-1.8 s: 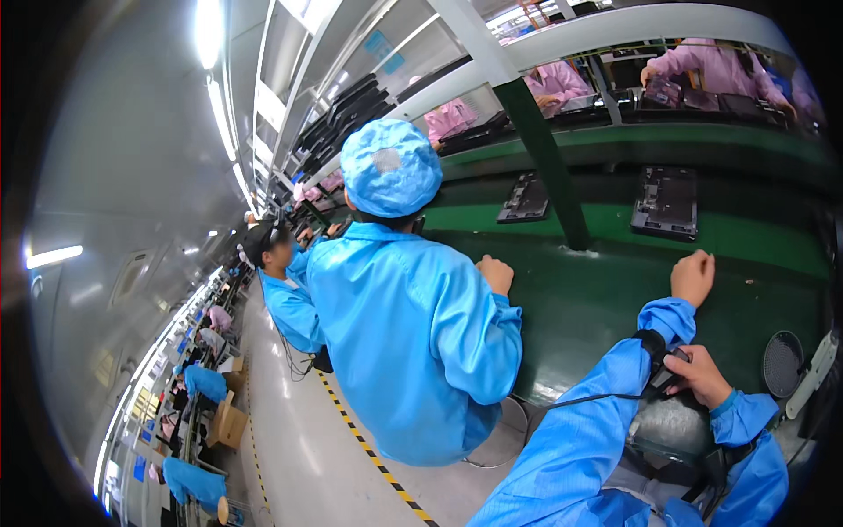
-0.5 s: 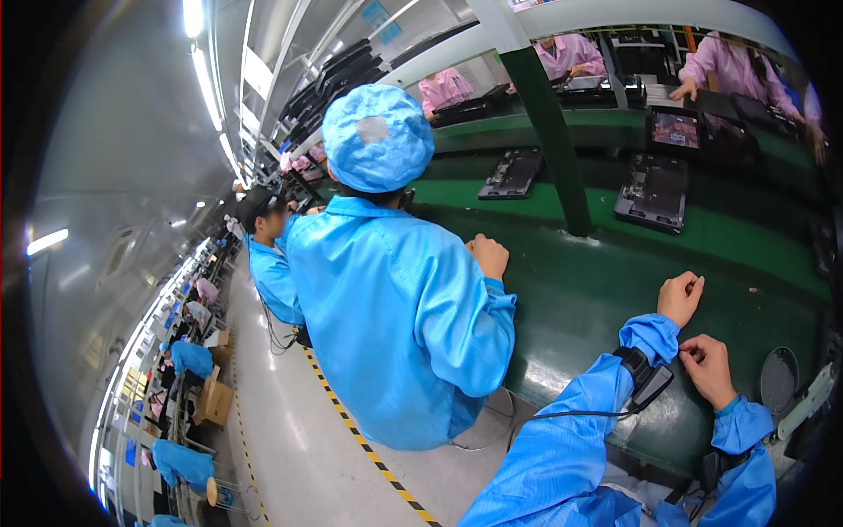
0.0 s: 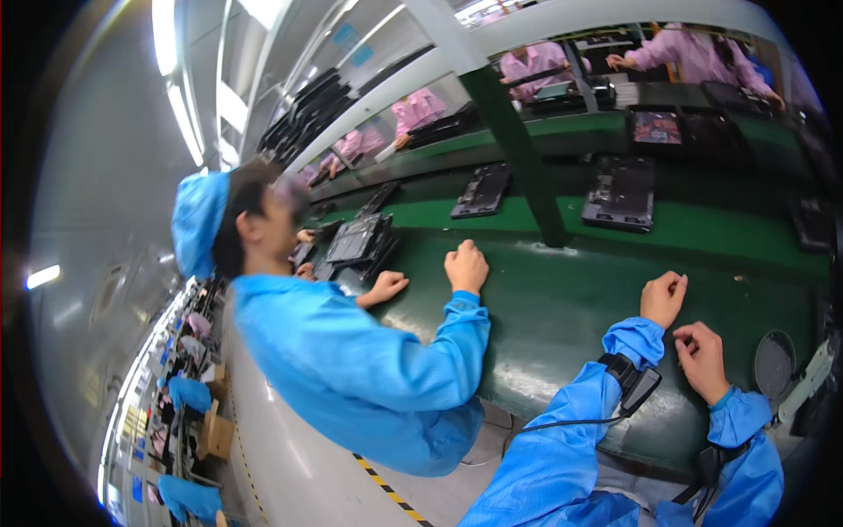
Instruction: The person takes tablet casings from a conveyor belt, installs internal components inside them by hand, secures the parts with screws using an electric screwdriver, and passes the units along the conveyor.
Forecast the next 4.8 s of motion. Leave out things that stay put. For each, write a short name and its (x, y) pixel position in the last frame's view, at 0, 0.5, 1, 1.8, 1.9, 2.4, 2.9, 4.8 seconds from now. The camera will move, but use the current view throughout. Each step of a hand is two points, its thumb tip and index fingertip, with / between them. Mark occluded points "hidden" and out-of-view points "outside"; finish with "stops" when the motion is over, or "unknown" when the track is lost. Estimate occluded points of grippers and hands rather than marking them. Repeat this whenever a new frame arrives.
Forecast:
gray tablet casing: (811, 221) (811, 221) (811, 221) (811, 221) (811, 221) (811, 221) (811, 221) (771, 193)
left hand: (683, 274)/(678, 284) (681, 277)/(675, 286) (679, 287)/(672, 293) (688, 283)/(682, 292) (694, 280)/(687, 286) (691, 284)/(686, 292) (696, 281)/(690, 289) (746, 212)/(720, 213)
right hand: (681, 347)/(677, 336) (672, 347)/(674, 336) (665, 347)/(668, 337) (678, 344)/(682, 331) (681, 340)/(686, 327) (677, 345)/(680, 332) (680, 340)/(684, 329) (664, 353)/(666, 342)

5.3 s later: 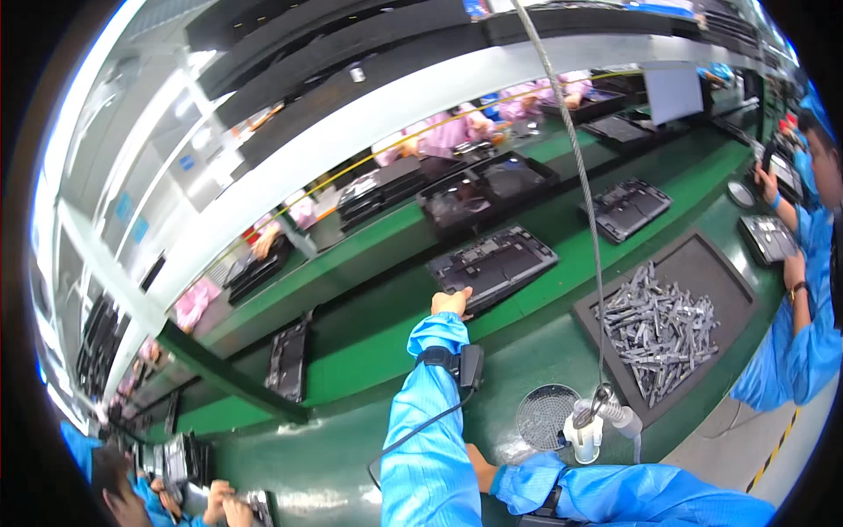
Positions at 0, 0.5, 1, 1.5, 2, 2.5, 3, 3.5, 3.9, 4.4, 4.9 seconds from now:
gray tablet casing: (493, 267) (416, 409) (429, 428) (420, 430) (428, 429) stops
small black speaker module with wire: hidden (393, 456) (393, 456) (387, 456) (392, 461) (401, 453) (403, 459) (370, 454) (385, 471) (399, 486) (413, 492)
left hand: (471, 289)/(458, 298) (441, 450)/(446, 451) (400, 453)/(398, 458) (384, 436)/(386, 425) (388, 439)/(379, 421) (381, 443)/(373, 435) (426, 482)/(412, 473) (390, 463)/(388, 458) (393, 477)/(403, 477) (418, 499)/(413, 482) (404, 469)/(402, 464)
right hand: (435, 470)/(437, 457) (453, 422)/(466, 387) (475, 420)/(456, 401) (442, 479)/(432, 460) (438, 476)/(433, 466) (436, 456)/(432, 448) (434, 461)/(431, 454) (437, 494)/(441, 479) (451, 460)/(444, 455) (426, 492)/(424, 482) (436, 492)/(436, 487)

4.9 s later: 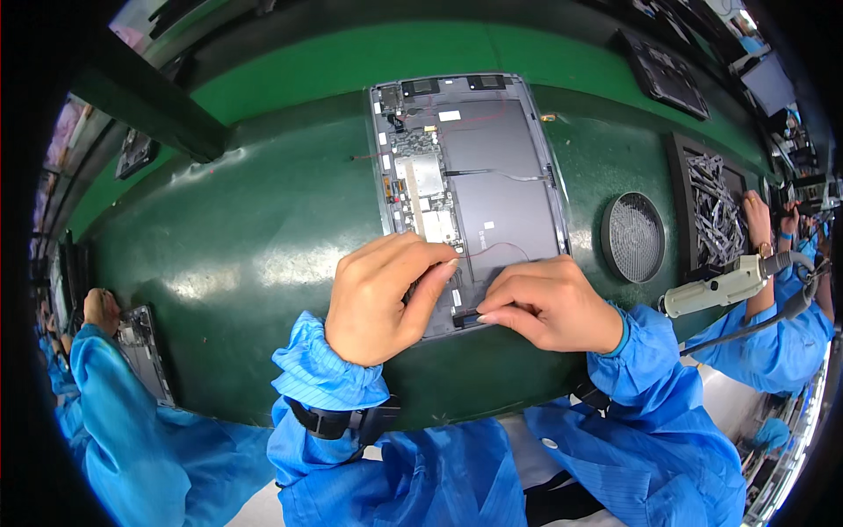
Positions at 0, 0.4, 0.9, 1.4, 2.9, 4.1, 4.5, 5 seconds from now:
cream electric screwdriver: (714, 287) (714, 287) (714, 287) (715, 248) (672, 316) (707, 220) (710, 217) (723, 250)
small black speaker module with wire: (466, 319) (465, 316) (486, 311) stops
left hand: (444, 268)/(445, 258) (455, 295)/(456, 278) (442, 326)/(459, 301) (436, 316)/(453, 286) (471, 326)/(482, 299) (430, 323)/(442, 293) (436, 324)/(450, 293) (448, 328)/(460, 293)
right hand: (491, 317)/(493, 308) (494, 316)/(491, 305) (701, 308)/(735, 301) (708, 227)/(678, 211) (646, 346)/(569, 259) (692, 200)/(663, 208) (689, 198)/(661, 202) (737, 243)/(696, 204)

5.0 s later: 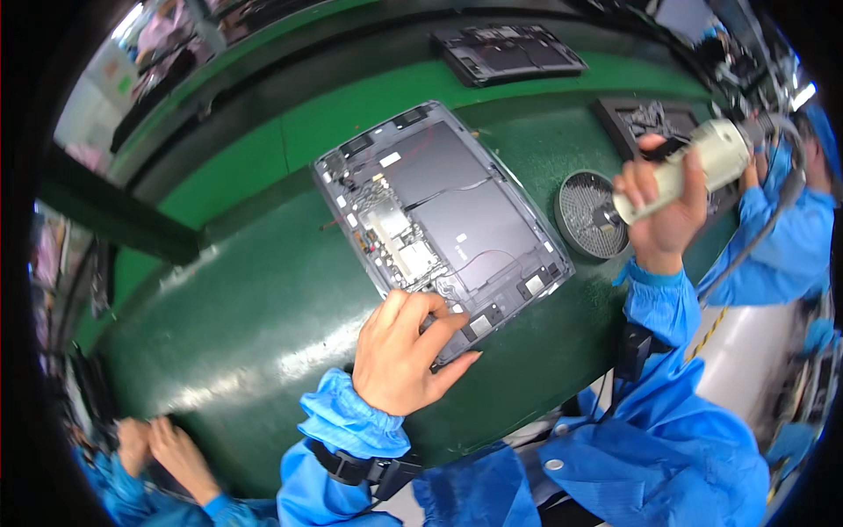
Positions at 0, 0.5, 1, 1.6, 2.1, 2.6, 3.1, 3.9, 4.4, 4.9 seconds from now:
gray tablet casing: (441, 224) (441, 224) (441, 224) (441, 224) (432, 223) (399, 231) (193, 148) stops
gray tablet casing: (508, 53) (508, 53) (508, 53) (508, 53) (508, 53) (508, 53) (508, 53) (432, 73) (436, 157) (441, 242)
cream electric screwdriver: (685, 169) (599, 266) (588, 271) (681, 226) (689, 205) stops
left hand: (461, 353)/(458, 315) (470, 350)/(468, 322) (469, 352)/(468, 323) (467, 339)/(471, 312) (455, 294)/(417, 265) (364, 264)/(332, 244) (282, 256)/(279, 251) (395, 99)/(352, 119) (432, 223)/(435, 250) (304, 220)/(298, 225)
right hand: (694, 155)/(641, 141) (627, 306)/(502, 274) (625, 310)/(500, 280) (670, 216)/(603, 194) (691, 249)/(698, 226) (538, 244)/(527, 240) (347, 149)/(367, 122) (429, 288)/(423, 285) (475, 178)/(471, 171) (477, 224)/(459, 190)

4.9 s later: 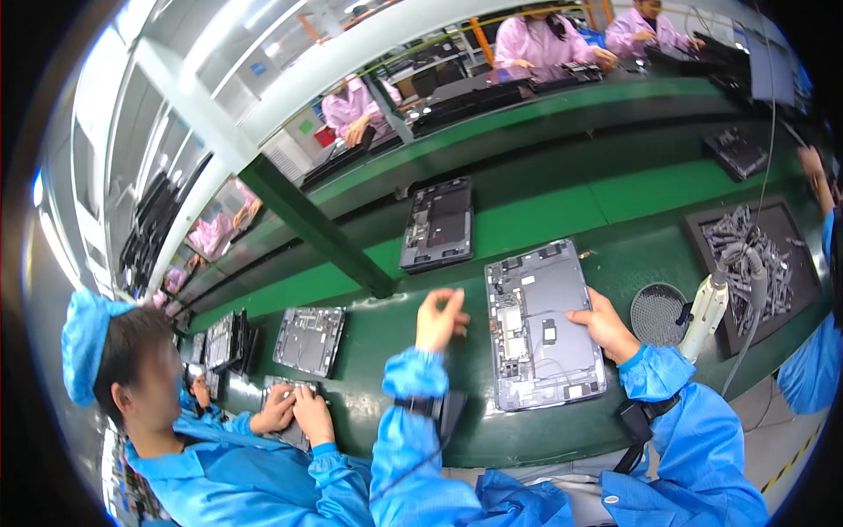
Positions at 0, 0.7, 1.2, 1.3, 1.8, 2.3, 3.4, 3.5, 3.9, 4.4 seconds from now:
cream electric screwdriver: (703, 315) (703, 315) (703, 315) (703, 315) (703, 315) (703, 315) (703, 315) (703, 315) (703, 315) (711, 295)
small black speaker module with wire: (549, 332) (549, 332) (564, 333) (564, 333) (541, 343) hidden (525, 390) (526, 390) (541, 374) (541, 374)
left hand: (460, 290)/(457, 293) (481, 316)/(476, 321) (495, 331)/(491, 333) (495, 331)/(491, 333) (500, 341)/(496, 342) (508, 359)/(511, 352) (511, 358)/(507, 356) (512, 362)/(509, 360) (526, 388)/(526, 377) (528, 389)/(535, 377)
right hand: (567, 316)/(562, 291) (550, 341)/(549, 335) (552, 354)/(551, 326) (554, 350)/(553, 323) (540, 342)/(542, 334) (555, 367)/(559, 365) (542, 391)/(544, 385) (543, 388)/(544, 383) (569, 356)/(564, 348) (687, 294)/(684, 288)

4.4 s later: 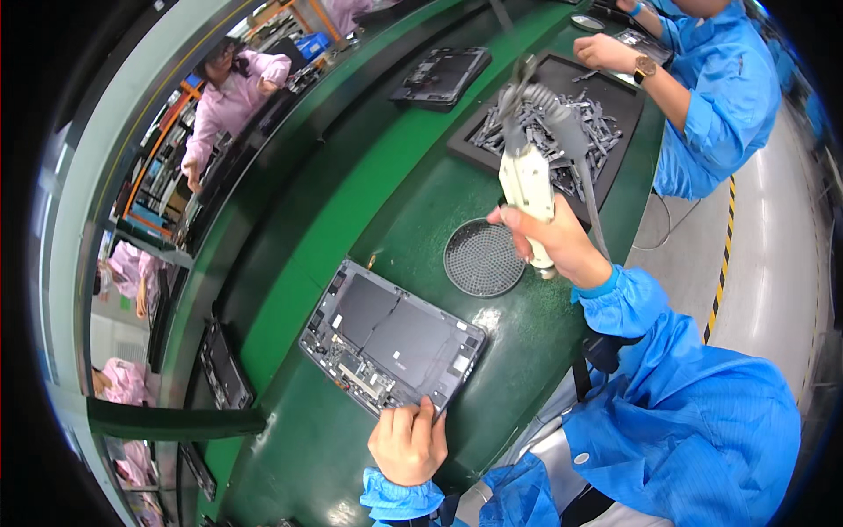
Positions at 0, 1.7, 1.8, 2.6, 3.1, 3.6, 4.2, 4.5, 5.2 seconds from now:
cream electric screwdriver: (529, 198) (470, 290) (452, 310) (415, 360) (496, 202) (472, 223) (495, 212) (416, 352) (401, 386)
left hand: (433, 415)/(428, 404) (447, 400)/(431, 393) (447, 400)/(431, 394) (448, 399)/(431, 397) (444, 404)/(440, 389) (435, 408)/(431, 397) (411, 400)/(407, 399) stops
right hand: (502, 219)/(496, 214) (458, 284)/(417, 292) (444, 320)/(405, 321) (392, 419)/(397, 385) (456, 206)/(451, 221) (432, 239)/(434, 238) (456, 218)/(441, 226) (396, 384)/(377, 365) (376, 442)/(380, 408)

